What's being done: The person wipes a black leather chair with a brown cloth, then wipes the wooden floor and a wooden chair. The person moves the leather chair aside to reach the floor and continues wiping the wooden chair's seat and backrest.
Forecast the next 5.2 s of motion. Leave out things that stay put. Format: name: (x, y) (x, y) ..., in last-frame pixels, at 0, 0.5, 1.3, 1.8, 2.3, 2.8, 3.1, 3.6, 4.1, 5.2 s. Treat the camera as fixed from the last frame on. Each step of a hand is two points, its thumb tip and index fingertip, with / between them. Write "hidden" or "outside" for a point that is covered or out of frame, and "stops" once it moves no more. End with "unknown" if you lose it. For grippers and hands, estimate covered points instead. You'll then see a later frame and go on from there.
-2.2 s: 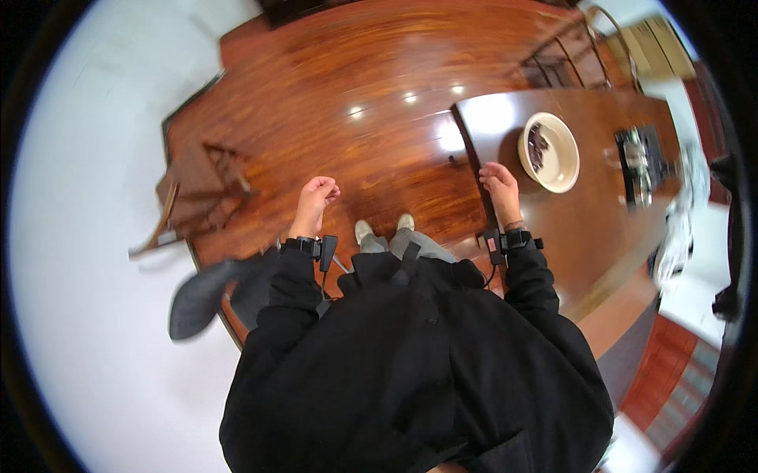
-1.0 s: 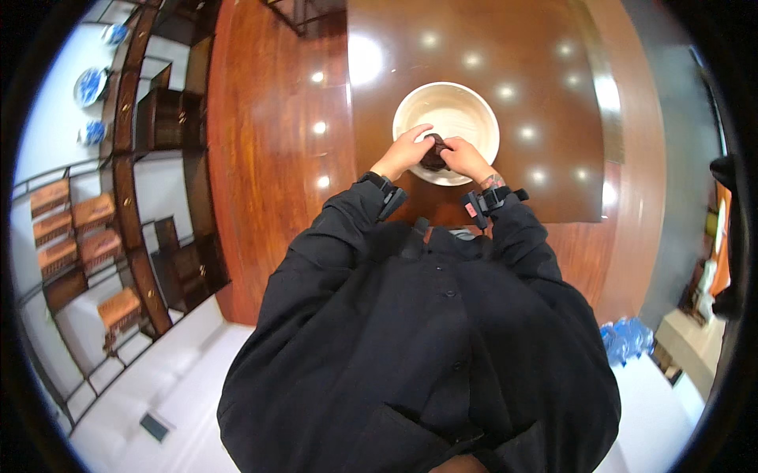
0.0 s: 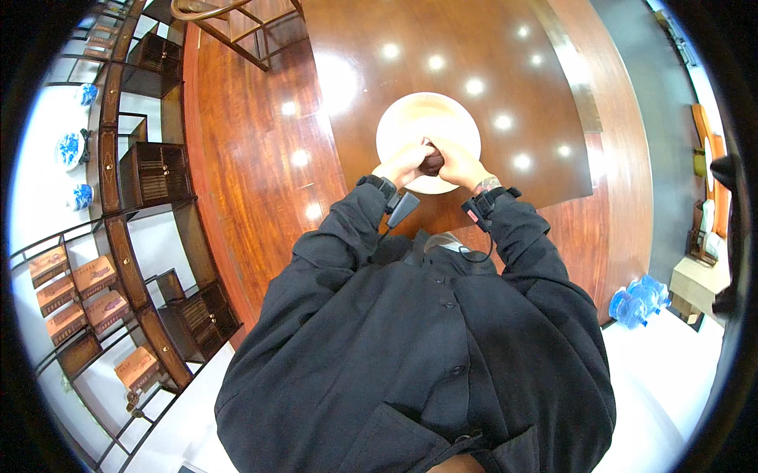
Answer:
brown cloth: (432, 161) (429, 152) (430, 157) (433, 151) (435, 146) (434, 141) (429, 136) (432, 134) (430, 132) (436, 150)
left hand: (436, 149)/(443, 141) (419, 125)/(433, 127) (440, 173)/(439, 168) (434, 168)/(432, 166) (428, 149)/(428, 147) (426, 145)/(428, 138) (431, 155)/(431, 143) (432, 157)/(435, 147) (424, 133)/(429, 128) (429, 129)/(426, 134)
right hand: (439, 162)/(423, 139) (438, 158)/(429, 143) (427, 165)/(414, 133) (430, 162)/(425, 150) (433, 149)/(428, 139) (431, 147)/(426, 132) (426, 141)/(421, 126) (428, 138)/(424, 123) (431, 130)/(429, 120) (430, 161)/(430, 163)

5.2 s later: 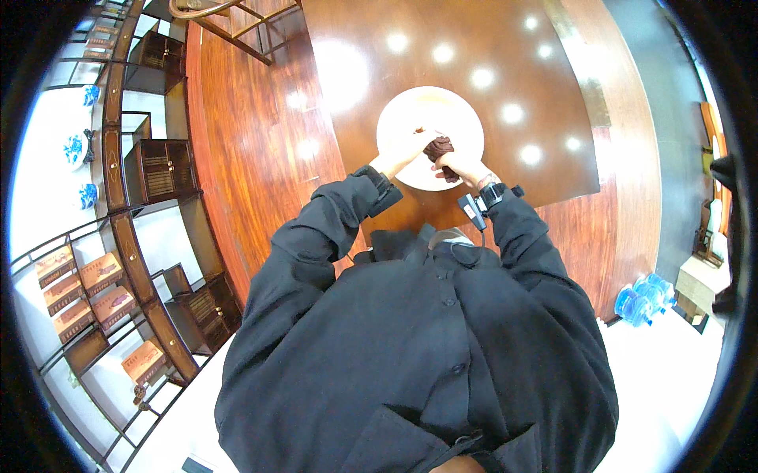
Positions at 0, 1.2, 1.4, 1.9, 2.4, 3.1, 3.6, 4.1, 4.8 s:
brown cloth: (442, 154) (430, 154) (439, 173) (407, 201) (473, 205) (349, 158) (398, 60) (413, 72) (417, 308)
left hand: (434, 132)/(432, 136) (435, 142)/(432, 135) (447, 163)/(446, 152) (410, 213)/(417, 198) (471, 221)/(484, 213) (351, 157)/(349, 147) (401, 57)/(401, 47) (412, 97)/(423, 90) (427, 305)/(434, 301)
right hand: (436, 163)/(436, 165) (443, 151)/(437, 159) (460, 165)/(449, 172) (498, 236)/(493, 235) (489, 274)/(483, 270) (479, 254)/(472, 252) (455, 262)/(450, 259) (427, 291)/(424, 286) (414, 351)/(423, 340)

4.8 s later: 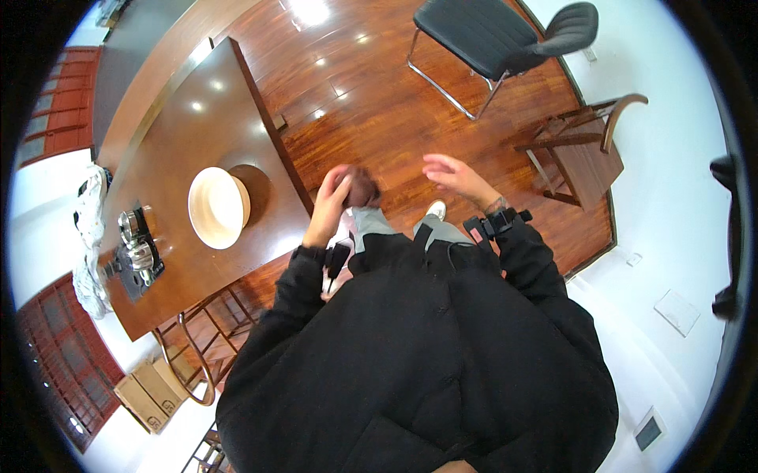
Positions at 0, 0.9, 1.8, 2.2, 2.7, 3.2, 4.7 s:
brown cloth: (360, 187) (440, 66) (480, 29) (520, 15) (528, 7) outside (530, 49)
left hand: (347, 179)/(350, 169) (418, 50)/(421, 47) (471, 21)/(474, 23) outside/(502, 4) outside outside (522, 31)/(521, 40)
right hand: (428, 174)/(423, 160) (463, 71)/(466, 75) (506, 30)/(500, 20) (546, 24)/(543, 26) (548, 19)/(546, 17) (553, 17)/(548, 38) (555, 57)/(550, 64)

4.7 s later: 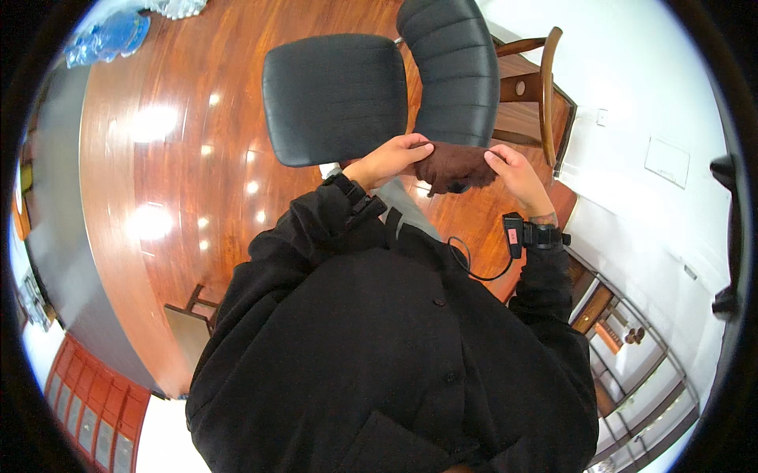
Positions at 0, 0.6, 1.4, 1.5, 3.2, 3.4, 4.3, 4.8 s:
brown cloth: (455, 167) (454, 156) (405, 151) (406, 150) (418, 120) (412, 126) (479, 102) (415, 105)
left hand: (432, 147)/(435, 153) (460, 159)/(441, 136) (412, 152)/(416, 142) (414, 154)/(419, 151) (417, 118)/(418, 112) (413, 115)/(417, 111) (480, 105)/(477, 74) (421, 105)/(422, 101)
right hand: (486, 156)/(482, 159) (472, 144)/(473, 142) (477, 109)/(499, 89) (478, 109)/(500, 89) (496, 106)/(503, 94) (499, 107)/(505, 95) (503, 105)/(492, 92) (497, 112)/(504, 99)

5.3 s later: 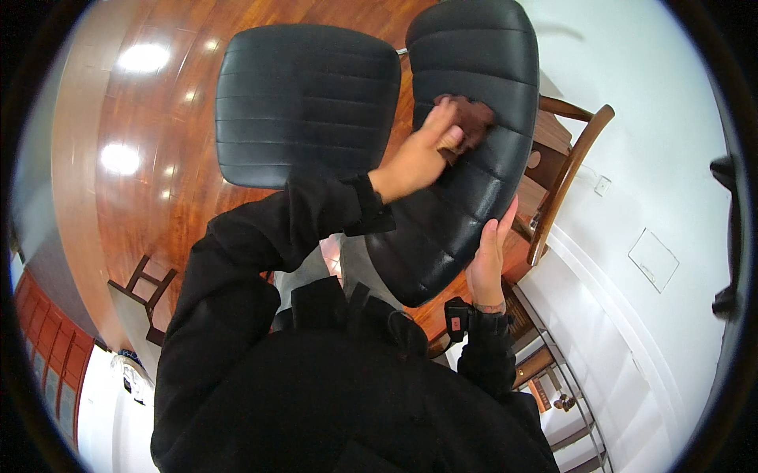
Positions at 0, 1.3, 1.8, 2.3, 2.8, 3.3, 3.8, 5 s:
brown cloth: (464, 124) (463, 51) (412, 98) (494, 108) (411, 23) (423, 71) (401, 170) (388, 168)
left hand: (460, 135)/(464, 109) (460, 45)/(441, 17) (419, 91)/(427, 85) (497, 125)/(499, 74) (409, 24)/(405, 26) (417, 83)/(416, 79) (390, 182)/(395, 174) (379, 177)/(380, 165)
right hand: (492, 218)/(511, 195) (493, 222)/(511, 200) (499, 225)/(513, 204) (499, 226)/(512, 204) (499, 230)/(518, 209) (504, 228)/(518, 208) (517, 224)/(530, 201) unknown

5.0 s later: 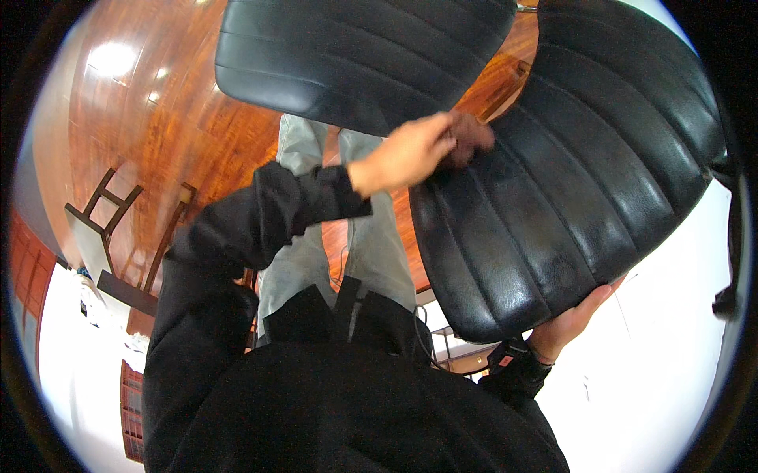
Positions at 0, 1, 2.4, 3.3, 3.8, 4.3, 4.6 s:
brown cloth: (467, 138) (508, 209) (418, 117) (279, 84) (301, 86) (422, 127) (407, 130)
left hand: (451, 146)/(454, 129) (500, 242)/(515, 213) (379, 133)/(406, 122) (246, 109)/(265, 97) (272, 108)/(293, 94) (383, 146)/(405, 140) (375, 149)/(390, 143)

